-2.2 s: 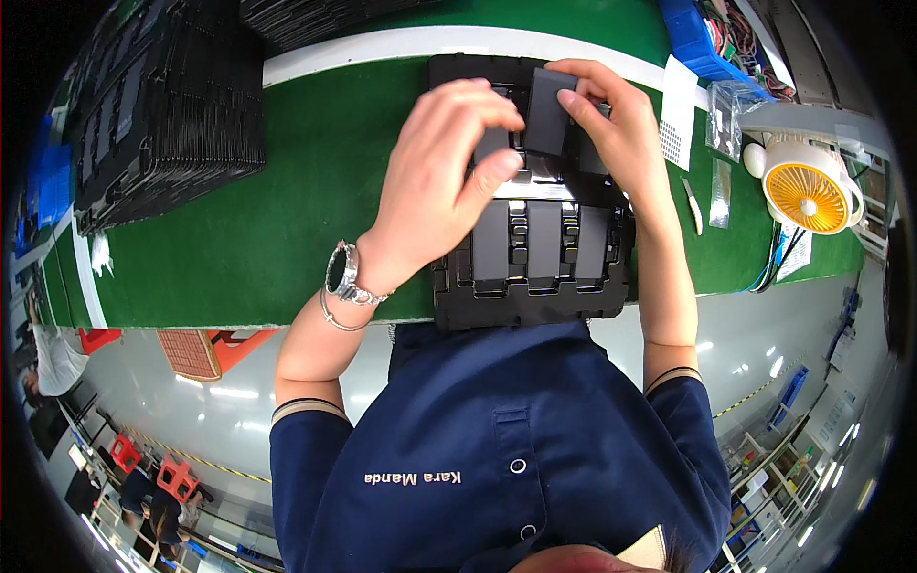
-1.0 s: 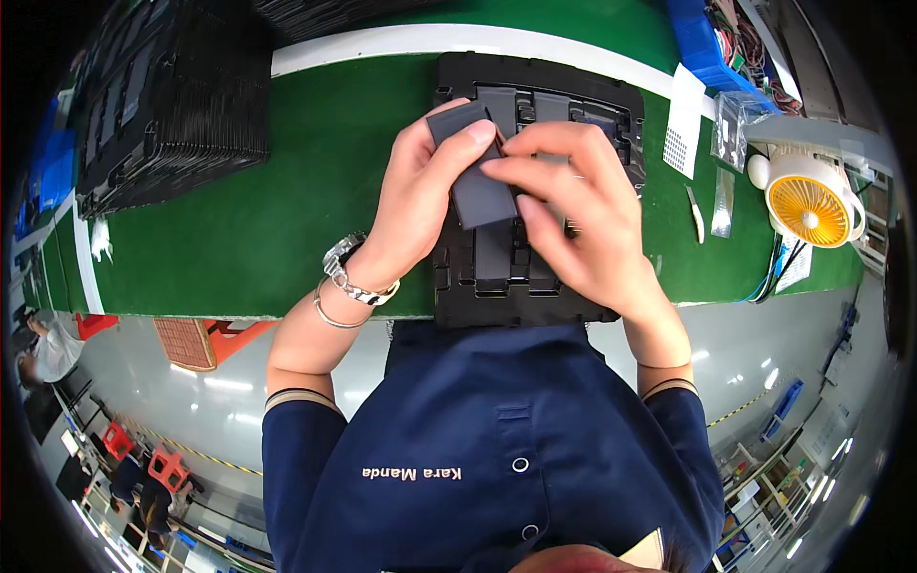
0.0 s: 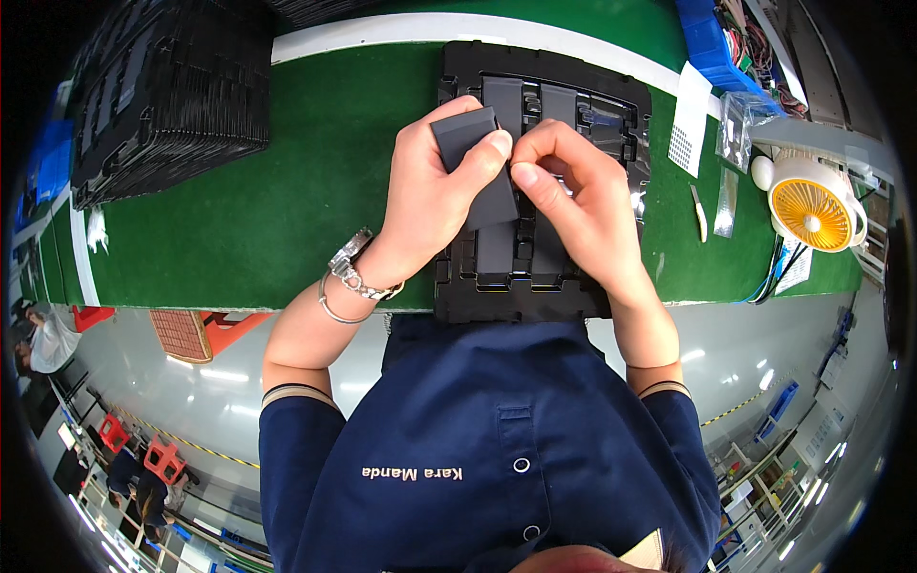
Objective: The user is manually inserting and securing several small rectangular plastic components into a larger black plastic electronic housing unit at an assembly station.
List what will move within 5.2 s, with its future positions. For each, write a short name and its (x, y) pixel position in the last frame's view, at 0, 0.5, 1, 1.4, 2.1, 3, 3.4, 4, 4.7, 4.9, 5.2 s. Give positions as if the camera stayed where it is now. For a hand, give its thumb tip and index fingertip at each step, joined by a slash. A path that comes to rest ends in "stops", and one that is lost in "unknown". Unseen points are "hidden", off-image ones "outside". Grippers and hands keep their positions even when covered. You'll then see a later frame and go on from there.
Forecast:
flat dark gray rectangular component: (474, 168) (479, 171) (495, 182) (501, 184) (619, 135) (611, 127) stops
flat dark gray rectangular component: (496, 249) (496, 249) (496, 249) (496, 249) (496, 249) (532, 178) (466, 160) (476, 176) (496, 191) (501, 189) (505, 196)
left hand: (504, 135)/(481, 159) (508, 140)/(495, 162) (516, 133)/(513, 157) (524, 137)/(522, 157) (454, 92)/(485, 103) (501, 122)/(497, 193) (489, 115)/(496, 148) (510, 146)/(498, 165) (520, 142)/(519, 156) (526, 150)/(511, 159) (532, 141)/(533, 165)
right hand: (515, 169)/(519, 168) (516, 165)/(512, 179) (524, 158)/(524, 181) (528, 164)/(524, 179) (651, 152)/(652, 136) (562, 186)/(567, 173) (538, 209)/(536, 169) (518, 165)/(516, 186) (528, 168)/(521, 189) (525, 171)/(527, 187) (542, 169)/(529, 157)

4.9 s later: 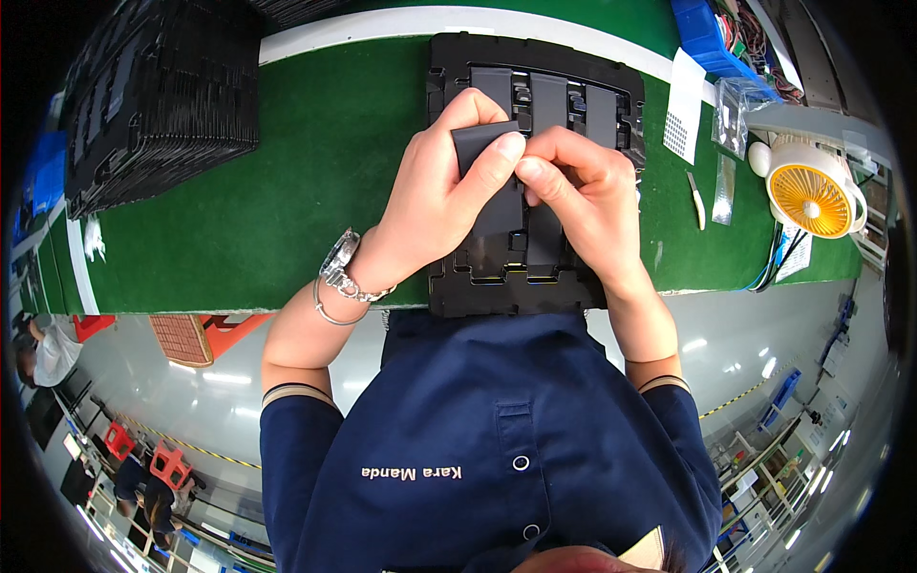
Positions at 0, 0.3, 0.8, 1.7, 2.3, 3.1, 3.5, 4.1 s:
flat dark gray rectangular component: (490, 179) (495, 186) (497, 223) (490, 252) stops
flat dark gray rectangular component: (543, 235) (543, 235) (543, 235) (510, 169) (466, 155) (474, 162) (492, 176) (512, 190)
left hand: (515, 139)/(501, 149) (521, 130)/(524, 154) (422, 69)/(459, 92) (496, 113)/(542, 161) (503, 124)/(491, 148) (504, 135)/(499, 153) (512, 125)/(514, 153) (524, 144)/(516, 158)
right hand: (516, 161)/(519, 177) (532, 158)/(519, 147) (513, 202)/(499, 179) (535, 215)/(538, 194) (518, 144)/(507, 159) (525, 147)/(509, 166) (520, 153)/(515, 175) (545, 149)/(537, 130)

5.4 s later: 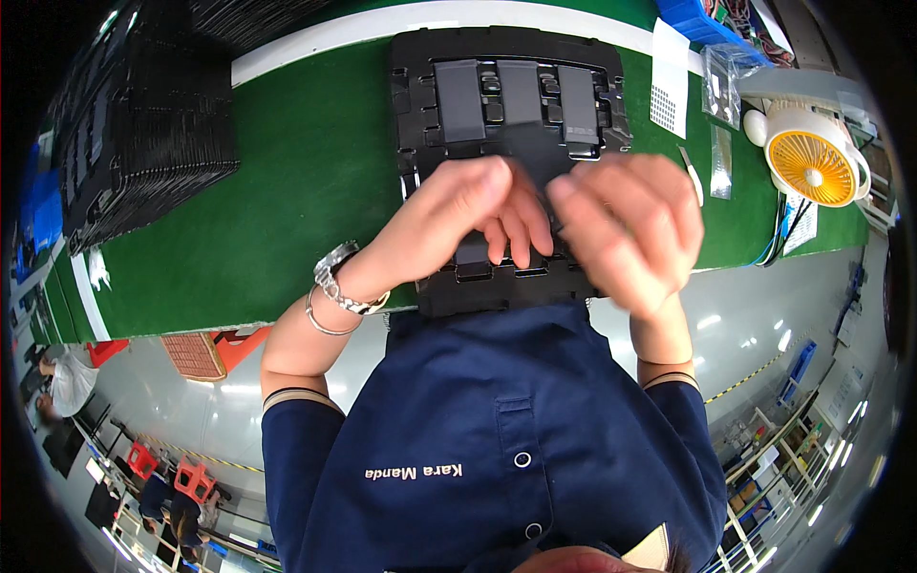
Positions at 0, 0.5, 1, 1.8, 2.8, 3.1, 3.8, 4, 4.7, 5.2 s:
flat dark gray rectangular component: (537, 160) (452, 176) (460, 175) (470, 182) (456, 176) (455, 175) (470, 187) (476, 188) (487, 191) (550, 193)
left hand: (490, 154)/(550, 206) (476, 137)/(469, 157) (490, 146)/(466, 163) (497, 156)/(468, 165) (486, 147)/(468, 159) (488, 146)/(474, 157) (485, 131)/(494, 153) (494, 145)/(486, 153) (506, 154)/(510, 170) (475, 119)/(485, 137)
right hand: (573, 208)/(567, 184) (506, 161)/(502, 164) (501, 179)/(504, 169) (505, 190)/(510, 179) (498, 165)/(491, 175) (494, 163)/(488, 179) (503, 161)/(501, 190) (497, 169)/(505, 188) (509, 175)/(518, 192) (579, 186)/(582, 162)

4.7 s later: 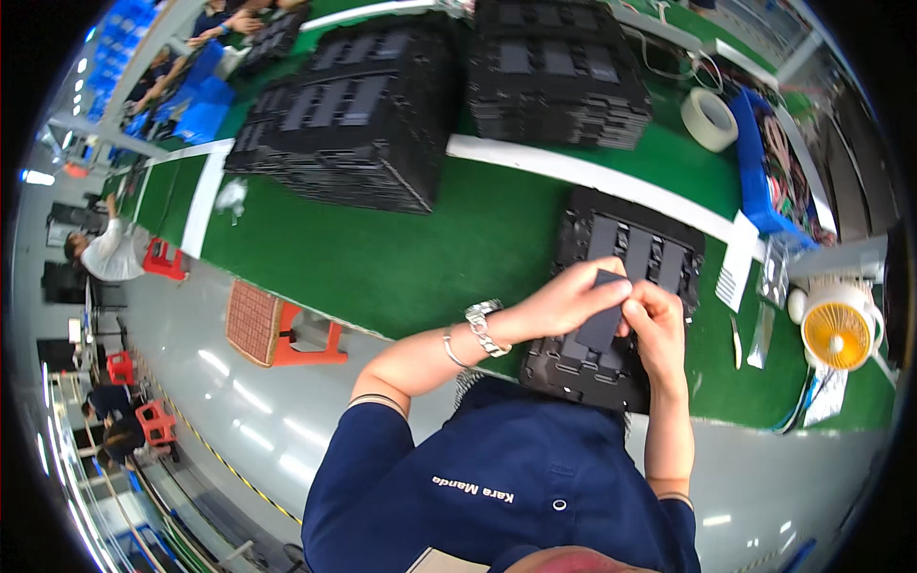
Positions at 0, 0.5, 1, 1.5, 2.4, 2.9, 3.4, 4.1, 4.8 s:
black plastic tray: (616, 298) (616, 298) (616, 298) (625, 299) (681, 161) (564, 35) (558, 52) stops
flat dark gray rectangular component: (638, 254) (638, 254) (638, 254) (638, 254) (678, 82) (552, 7) (545, 11) hidden hidden
flat dark gray rectangular component: (669, 266) (669, 266) (669, 266) (669, 266) (739, 93) (586, 7) (579, 14) hidden hidden
flat dark gray rectangular component: (576, 344) (576, 344) (576, 344) (576, 344) (632, 220) (534, 55) (520, 54) (520, 54) hidden
flat dark gray rectangular component: (612, 355) (612, 355) (612, 355) (612, 355) (703, 224) (576, 55) (566, 58) (566, 58) hidden
flat dark gray rectangular component: (603, 309) (640, 325) (651, 350) (648, 347) (763, 233) (618, 58) (609, 65) (609, 65) hidden
flat dark gray rectangular component: hidden hidden hidden hidden hidden (598, 246) (598, 246) (603, 248) (566, 242)
left hand: (626, 287)/(622, 300) (619, 258)/(614, 273) (567, 204)/(583, 228) (572, 215)/(590, 236) (494, 171)/(518, 171) (520, 182)/(537, 181) (531, 184)/(544, 212) (574, 213)/(593, 224) (567, 208)/(587, 239)
right hand: (622, 302)/(621, 317) (659, 324)/(666, 308) (654, 390)/(656, 371) (665, 363)/(693, 341) (795, 246)/(808, 185) (641, 62)/(647, 37) (663, 129)/(679, 93) (602, 278)/(611, 227) (582, 280)/(587, 268)

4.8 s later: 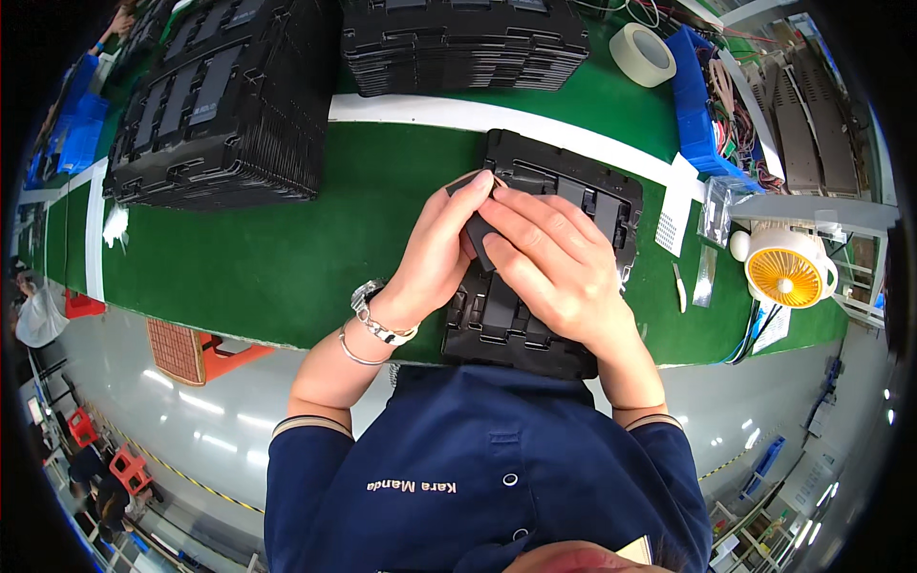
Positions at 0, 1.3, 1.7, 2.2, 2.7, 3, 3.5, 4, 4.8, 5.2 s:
flat dark gray rectangular component: (479, 219) (494, 234) (497, 238) (498, 238) (494, 232) (496, 232) (498, 237) (503, 239) (512, 252) (514, 254)
left hand: (475, 168)/(503, 202) (520, 213)/(495, 221) (520, 217)/(495, 225) (520, 217)/(494, 227) (513, 211)/(497, 220) (518, 209)/(497, 219) (521, 221)/(508, 227) (524, 218)/(515, 229) (535, 211)/(525, 230) (536, 211)/(532, 235)
right hand: (504, 258)/(508, 245) (529, 242)/(526, 234) (527, 242)/(528, 239) (526, 242)/(527, 238) (527, 234)/(526, 231) (524, 232)/(521, 230) (524, 233)/(521, 240) (532, 228)/(521, 240) (529, 237)/(526, 248) (532, 236)/(528, 249)

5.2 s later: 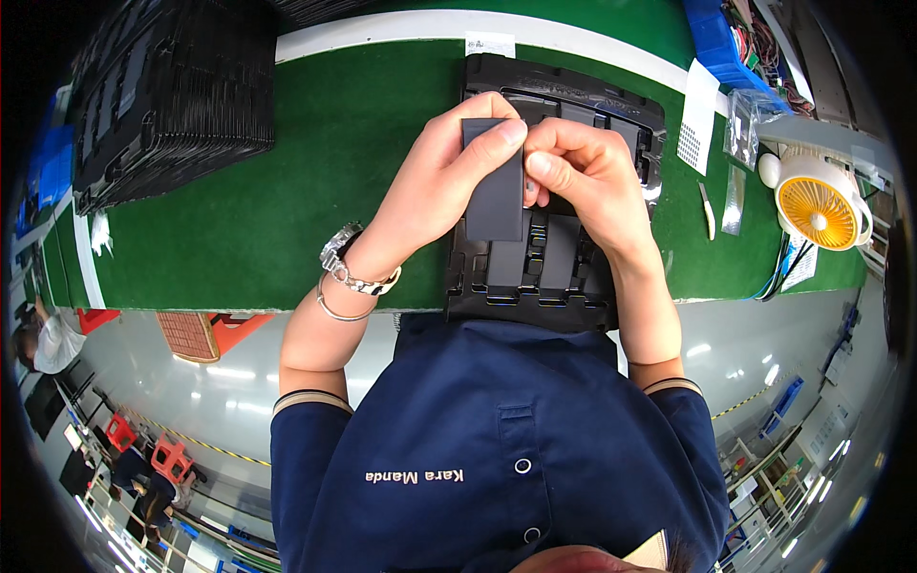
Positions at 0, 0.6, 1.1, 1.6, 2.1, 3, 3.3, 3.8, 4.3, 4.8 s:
flat dark gray rectangular component: (493, 179) (480, 162) (504, 178) (517, 137) (521, 114) stops
flat dark gray rectangular component: (577, 113) (577, 113) (578, 123) (578, 131) (579, 140) (475, 164) (481, 167) (480, 162) (480, 167) (493, 179)
left hand: (521, 121)/(522, 153) (505, 122)/(499, 146) (519, 119)/(515, 91) (514, 164)/(517, 119) (538, 162)/(532, 123) (506, 123)/(488, 143) (513, 130)/(490, 145) (506, 126)/(488, 142) (509, 129)/(498, 147) (520, 128)/(514, 150)
right hand: (522, 155)/(521, 172) (514, 162)/(521, 163) (523, 142)/(518, 101) (550, 98)/(546, 75) (611, 137)/(611, 119) (521, 164)/(519, 164) (524, 170)/(528, 166) (524, 155)/(521, 161) (517, 156)/(516, 176) (532, 151)/(520, 174)

